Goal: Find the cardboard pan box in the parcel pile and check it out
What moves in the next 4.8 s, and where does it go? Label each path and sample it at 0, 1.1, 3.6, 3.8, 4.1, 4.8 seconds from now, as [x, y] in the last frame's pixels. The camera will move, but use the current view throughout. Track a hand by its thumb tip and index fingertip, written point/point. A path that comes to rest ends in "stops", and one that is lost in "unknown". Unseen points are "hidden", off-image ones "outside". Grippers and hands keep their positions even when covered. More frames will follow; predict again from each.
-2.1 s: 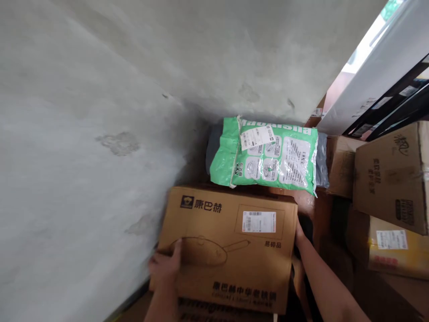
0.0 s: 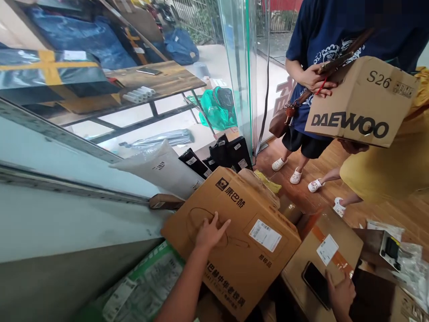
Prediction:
cardboard pan box: [231, 240] [232, 224] [255, 208] [254, 207] stops
smartphone: [317, 284] hidden [323, 261] [310, 246] stops
left hand: [228, 221]/[214, 214] [213, 251]/[216, 251] [264, 222]/[243, 211] stops
right hand: [327, 271]/[343, 269] [285, 207]/[292, 204] [335, 261]/[313, 246] [319, 257]/[308, 239] [314, 243]/[308, 234] [309, 243]/[311, 236]

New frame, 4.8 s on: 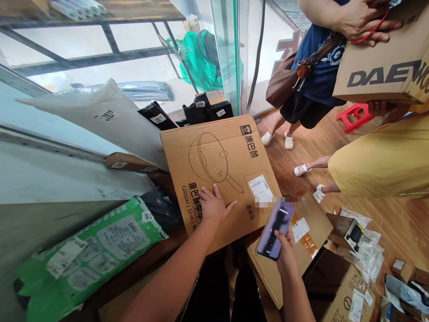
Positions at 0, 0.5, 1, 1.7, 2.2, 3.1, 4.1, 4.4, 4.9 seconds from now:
cardboard pan box: [221, 182] [222, 181] [221, 181] [218, 179] [219, 178] [218, 178] [216, 179] [215, 180] [214, 176]
smartphone: [276, 230] [279, 231] [275, 229] [273, 232] [269, 240] [271, 243] [277, 219] stops
right hand: [274, 230]/[278, 222] [285, 233]/[283, 219] [292, 224]/[277, 218] [283, 215]/[276, 215] [289, 216]/[272, 215] [285, 239]/[278, 228] [282, 229]/[279, 212] [277, 232]/[279, 214] [272, 233]/[279, 211]

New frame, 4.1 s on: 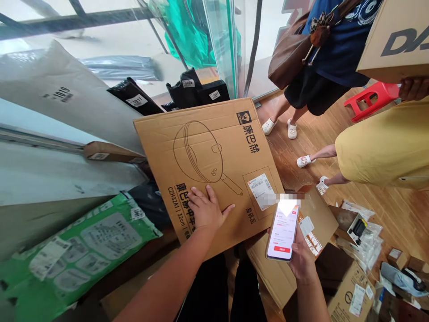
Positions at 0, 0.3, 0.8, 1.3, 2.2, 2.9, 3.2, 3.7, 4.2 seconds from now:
cardboard pan box: [211, 175] [210, 176] [208, 172] stops
right hand: [291, 245]/[285, 218] [285, 247]/[286, 220] [279, 249]/[286, 218] [278, 244]/[284, 214] [285, 252]/[291, 216] [282, 252]/[290, 215] [282, 251]/[290, 214] [282, 247]/[289, 216] [281, 247]/[289, 215]

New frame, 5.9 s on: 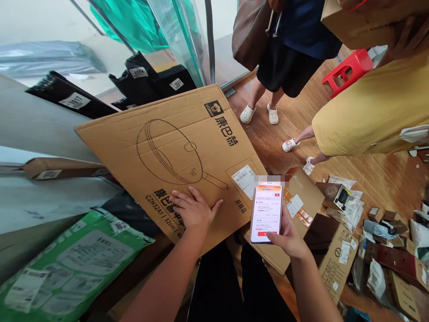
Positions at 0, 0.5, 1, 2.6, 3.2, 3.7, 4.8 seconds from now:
smartphone: [267, 212] [269, 219] [270, 220] hidden [273, 225] stops
right hand: [265, 234]/[268, 201] [267, 250]/[271, 205] [275, 228]/[274, 209] unknown

